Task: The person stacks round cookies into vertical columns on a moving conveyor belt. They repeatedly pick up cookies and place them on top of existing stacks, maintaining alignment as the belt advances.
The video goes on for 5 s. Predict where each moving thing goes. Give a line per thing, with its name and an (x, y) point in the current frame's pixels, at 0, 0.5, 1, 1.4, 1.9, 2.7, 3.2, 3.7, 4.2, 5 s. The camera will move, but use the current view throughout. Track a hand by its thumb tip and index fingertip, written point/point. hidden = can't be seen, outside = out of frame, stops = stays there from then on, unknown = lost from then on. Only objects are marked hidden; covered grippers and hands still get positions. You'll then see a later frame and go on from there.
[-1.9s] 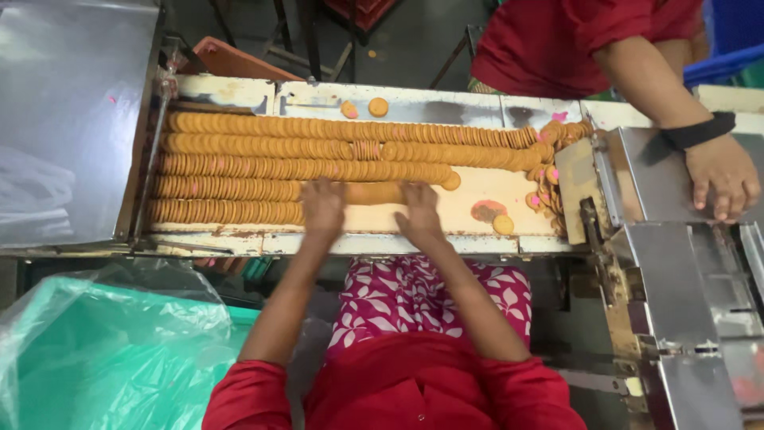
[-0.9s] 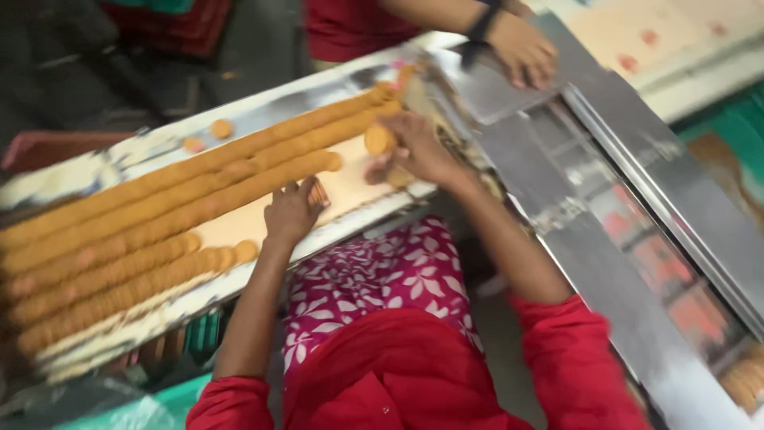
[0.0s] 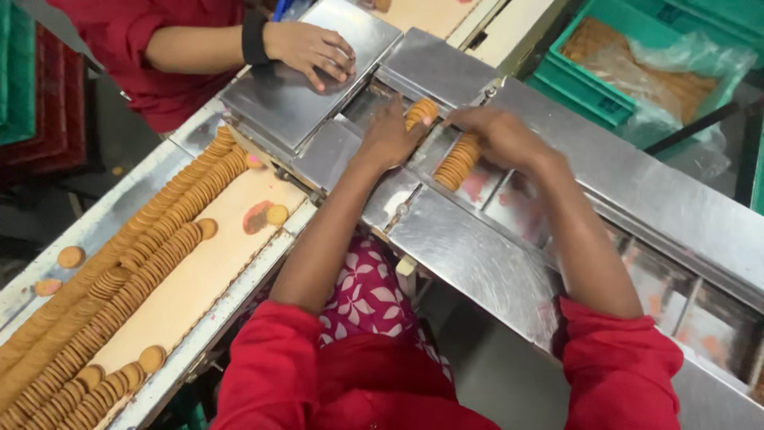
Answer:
stack of round cookies: (457, 161) (503, 189) hidden hidden hidden hidden hidden hidden hidden hidden
stack of round cookies: (418, 116) (447, 153) (447, 153) hidden hidden hidden hidden hidden hidden hidden
stack of round cookies: hidden hidden (180, 246) (172, 245) (202, 255) (221, 255) (323, 143) (450, 183) (500, 201) hidden
stack of round cookies: hidden hidden (135, 291) (122, 293) (154, 296) (163, 291) (195, 253) (421, 135) (445, 169) hidden
left hand: (429, 122)/(398, 90) (304, 272)/(293, 243) (197, 300)/(183, 284) (122, 318)/(112, 298) (201, 292)/(165, 274) (206, 285)/(183, 266) (226, 253)/(204, 232) (435, 146)/(413, 129) (421, 235)/(401, 188) (197, 339)/(178, 299)
right hand: (477, 144)/(450, 120) (485, 115)/(472, 88) (254, 221)/(252, 209) (218, 235)/(197, 213) (217, 279)/(189, 257) (223, 280)/(207, 256) (331, 165)/(320, 122) (464, 196)/(437, 172) (499, 142)/(486, 121) (207, 286)/(208, 282)

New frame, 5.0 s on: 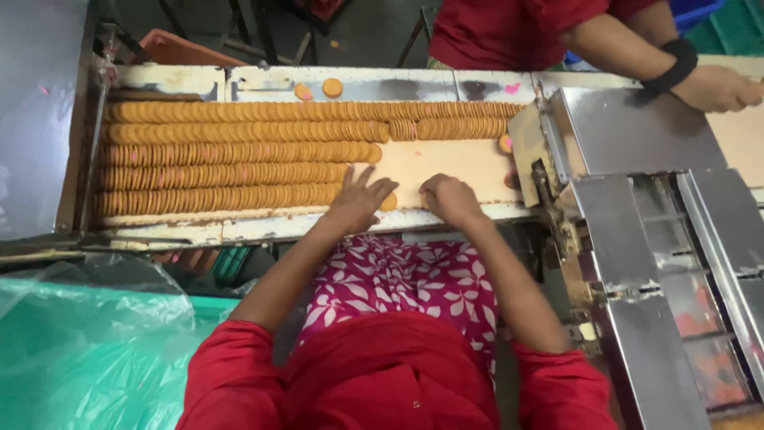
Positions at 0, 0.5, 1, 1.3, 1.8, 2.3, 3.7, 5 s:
stack of round cookies: hidden (361, 186) (395, 195) (420, 188) (516, 136) (674, 226) (742, 412) hidden
stack of round cookies: hidden (314, 184) (353, 196) (374, 188) (390, 187) (397, 183) (401, 185) (710, 256)
stack of round cookies: hidden hidden hidden hidden hidden hidden (437, 163) (715, 322)
left hand: (378, 221)/(398, 183) (334, 199)/(335, 159) (336, 207)/(346, 185) (397, 208)/(390, 173) (405, 202)/(402, 174) (404, 199)/(400, 172) (418, 203)/(415, 173) (676, 344)/(717, 303)
right hand: (426, 194)/(424, 191) (379, 210)/(383, 176) (394, 209)/(396, 171) (396, 206)/(399, 173) (514, 156)/(522, 123) (674, 248)/(679, 212) (436, 174)/(442, 150) (759, 319)/(758, 302)

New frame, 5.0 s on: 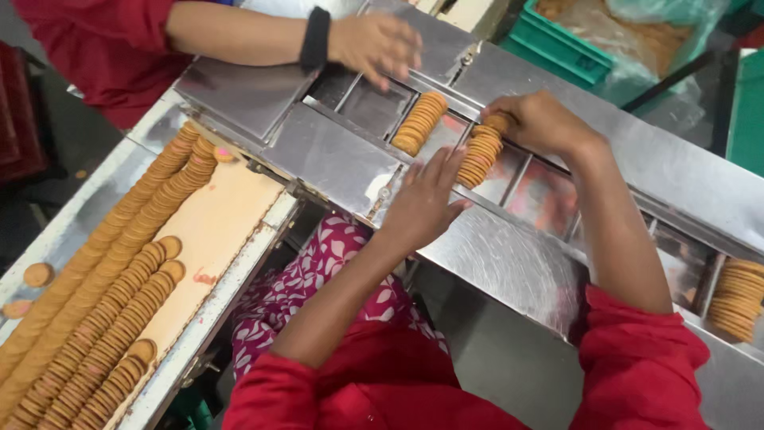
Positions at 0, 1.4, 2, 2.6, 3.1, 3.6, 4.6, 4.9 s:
stack of round cookies: hidden outside (77, 398) (103, 376) (79, 257) (442, 153) (496, 274) (496, 274)
stack of round cookies: hidden outside outside outside (77, 405) (225, 241) (438, 226) (438, 226)
left hand: (468, 204)/(457, 150) outside (151, 391)/(110, 383) (166, 371)/(126, 363) (168, 359)/(133, 349) (273, 224)/(243, 195) (365, 249)/(359, 210) (227, 234)/(254, 210)
right hand: (497, 126)/(486, 112) (175, 368)/(139, 341) (191, 351)/(150, 337) (175, 362)/(147, 345) (226, 208)/(189, 171) (448, 168)/(414, 148) (383, 167)/(366, 151) (263, 243)/(239, 230)

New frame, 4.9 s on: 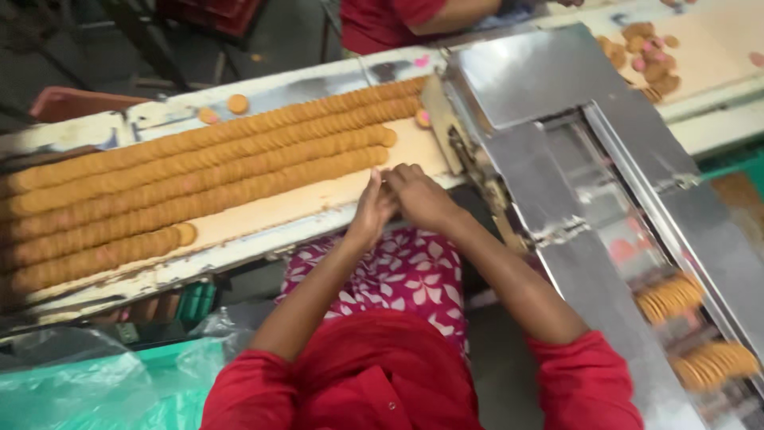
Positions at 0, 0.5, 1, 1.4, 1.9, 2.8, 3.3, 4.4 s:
stack of round cookies: (356, 160) (341, 174) (343, 181) (350, 180) (447, 113) (609, 237) (659, 292) hidden
stack of round cookies: (292, 177) (274, 185) (287, 184) (296, 185) (319, 189) (599, 192) (622, 235) hidden
left hand: (371, 172)/(392, 169) (271, 206)/(267, 185) (310, 205)/(308, 180) (328, 203)/(318, 174) (332, 205)/(321, 178) (590, 206)/(574, 167) (440, 207)/(467, 193) (391, 137)/(390, 126)
right hand: (397, 198)/(386, 176) (370, 180)/(366, 157) (336, 202)/(332, 173) (341, 203)/(335, 173) (440, 143)/(449, 98) (623, 232)/(608, 198) (505, 211)/(500, 188) (404, 164)/(401, 155)

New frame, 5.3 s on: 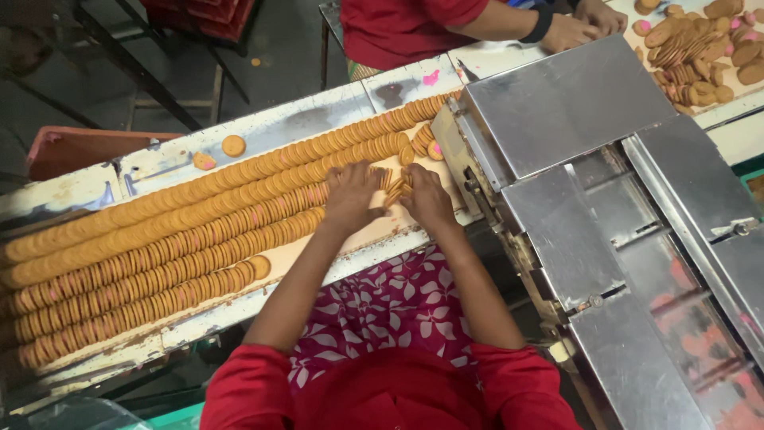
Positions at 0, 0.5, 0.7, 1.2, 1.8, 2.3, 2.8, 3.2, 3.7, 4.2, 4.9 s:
stack of round cookies: (400, 186) (418, 178) (424, 182) (402, 174) (411, 195) (418, 202) (508, 195) (690, 283) (722, 340) outside hidden
stack of round cookies: (362, 182) (381, 179) (386, 180) (356, 181) (371, 191) (372, 202) (452, 212) (620, 240) (696, 262) (737, 367) hidden
left hand: (386, 215)/(380, 171) (410, 187)/(399, 168) (411, 181)/(398, 173) (343, 196)/(340, 174) (375, 207)/(380, 181) (384, 212)/(390, 183) (450, 211)/(445, 160) (604, 236)/(601, 201) (669, 262)/(642, 219) (541, 273)/(569, 259) (303, 302)/(294, 278)
right hand: (400, 202)/(407, 169) (412, 182)/(415, 161) (415, 177)/(425, 170) (401, 193)/(408, 164) (400, 211)/(405, 182) (396, 216)/(401, 189) (486, 198)/(513, 162) (651, 276)/(664, 242) (704, 336)/(699, 285) (611, 340)/(603, 314) (345, 246)/(354, 243)

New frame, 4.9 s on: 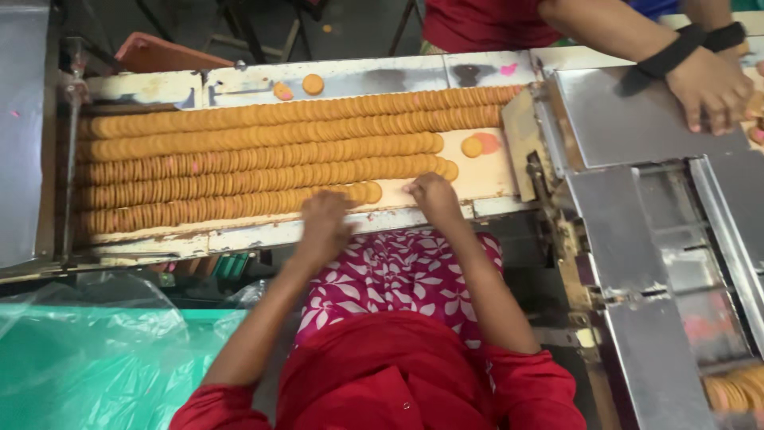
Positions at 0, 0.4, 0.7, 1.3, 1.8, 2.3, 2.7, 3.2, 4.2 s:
stack of round cookies: (356, 195) (338, 197) (353, 194) (358, 200) (622, 171) (708, 273) (715, 305) (753, 381) hidden
stack of round cookies: (292, 202) (275, 198) (305, 197) (310, 204) (365, 197) (704, 206) (715, 243) (729, 307) hidden
stack of round cookies: hidden hidden hidden hidden hidden hidden hidden (474, 161) (458, 166)
left hand: (357, 226)/(355, 202) (256, 210)/(260, 193) (311, 221)/(305, 189) (336, 218)/(328, 190) (369, 208)/(360, 177) (690, 223)/(685, 184) (683, 251)/(686, 205) (485, 265)/(504, 241) (407, 196)/(399, 165)
right hand: (404, 189)/(412, 189) (359, 212)/(361, 184) (352, 215)/(358, 183) (345, 219)/(342, 190) (596, 193)/(619, 153) (676, 279)/(683, 244) (730, 301)/(731, 257) (540, 174)/(526, 160) (441, 184)/(448, 154)

